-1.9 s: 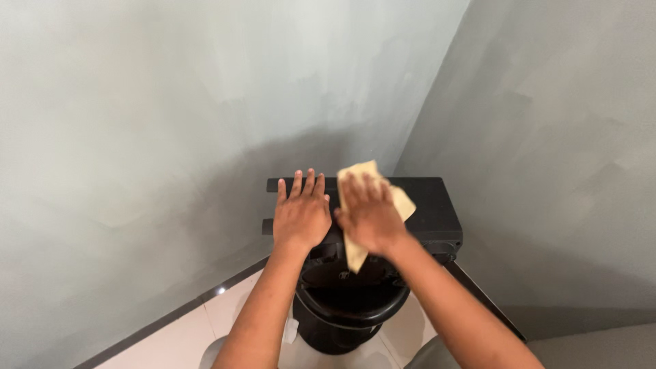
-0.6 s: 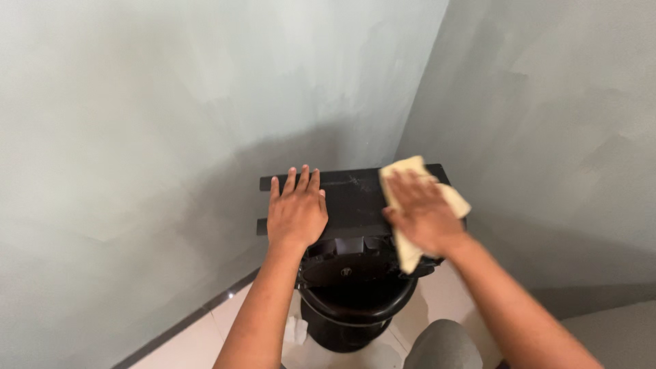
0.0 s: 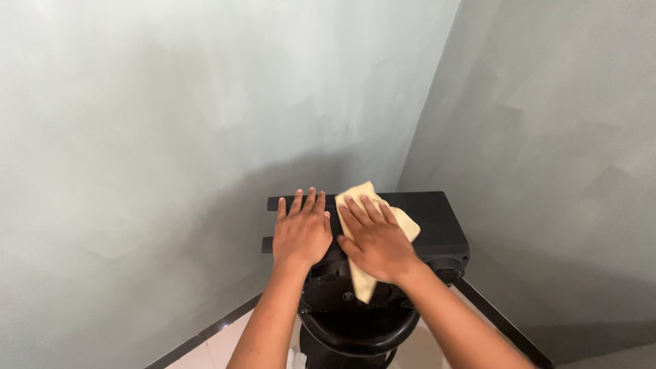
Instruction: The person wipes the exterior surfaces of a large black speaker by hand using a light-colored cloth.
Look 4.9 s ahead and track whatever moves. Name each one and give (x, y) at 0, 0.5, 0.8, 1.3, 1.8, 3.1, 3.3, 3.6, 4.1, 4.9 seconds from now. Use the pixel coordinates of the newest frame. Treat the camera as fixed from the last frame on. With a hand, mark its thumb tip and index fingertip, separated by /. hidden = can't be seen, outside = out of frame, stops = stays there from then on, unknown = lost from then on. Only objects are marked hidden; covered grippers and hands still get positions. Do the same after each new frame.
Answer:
pale yellow cloth: (371, 232) (436, 209) (376, 222) (428, 207) (410, 215) (356, 217) (352, 215) (298, 215) (324, 219) (305, 219)
left hand: (325, 214)/(319, 193) (325, 211)/(318, 192) (326, 213)/(318, 193) (324, 210)/(317, 191) (324, 210)/(317, 191) (372, 223)/(359, 189) (372, 213)/(359, 185) (315, 210)/(295, 185) (344, 214)/(322, 188) (328, 217)/(308, 195)
right hand: (339, 239)/(343, 203) (401, 204)/(410, 178) (345, 227)/(347, 192) (394, 199)/(407, 174) (378, 215)/(384, 181) (399, 187)/(400, 184) stops

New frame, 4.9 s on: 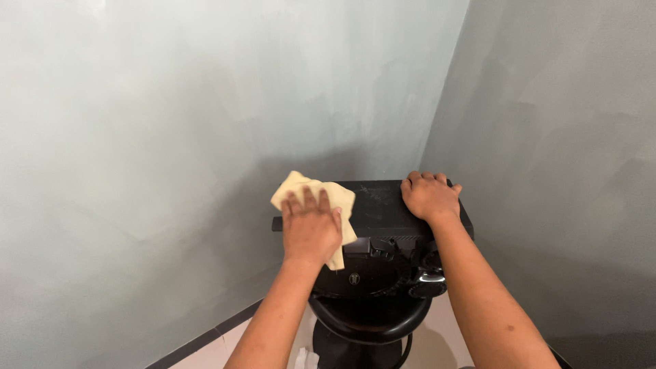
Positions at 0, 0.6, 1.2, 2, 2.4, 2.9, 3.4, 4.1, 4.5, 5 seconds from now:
pale yellow cloth: (317, 212) (318, 199) (382, 207) (394, 211) (332, 197) (374, 218) (378, 212) (391, 209) (383, 220) (445, 197)
left hand: (338, 210)/(319, 190) (336, 196)/(313, 176) (399, 207)/(389, 183) (417, 211)/(404, 186) (348, 195)/(334, 173) (389, 198)/(378, 177) (335, 200)/(321, 181) stops
right hand: (409, 183)/(413, 182) (402, 186)/(413, 183) (418, 171)/(409, 180) (418, 162)/(409, 179) (417, 164)/(410, 180) (382, 192)/(385, 162) (376, 206)/(382, 176) (382, 191)/(398, 205) (349, 224)/(365, 189) (409, 187)/(431, 169)

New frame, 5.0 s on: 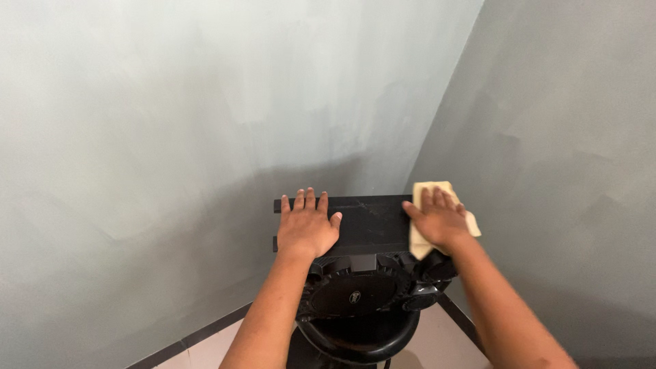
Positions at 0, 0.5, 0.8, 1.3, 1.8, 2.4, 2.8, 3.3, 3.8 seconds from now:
pale yellow cloth: (439, 216) (362, 221) (393, 217) (428, 214) (357, 224) (350, 220) (380, 215) (368, 217) (308, 209)
left hand: (337, 214)/(322, 193) (328, 212)/(319, 192) (329, 213)/(319, 193) (331, 210)/(322, 194) (343, 197)/(328, 179) (356, 224)/(337, 194) (392, 214)/(373, 191) (371, 195)/(354, 187) (311, 188)/(297, 186)
right hand: (405, 204)/(426, 187) (333, 206)/(344, 191) (368, 200)/(374, 192) (404, 191)/(416, 191) (333, 193)/(336, 186) (396, 197)/(403, 196) (403, 193)/(404, 196) (401, 193)/(406, 201) (402, 196)/(409, 201)

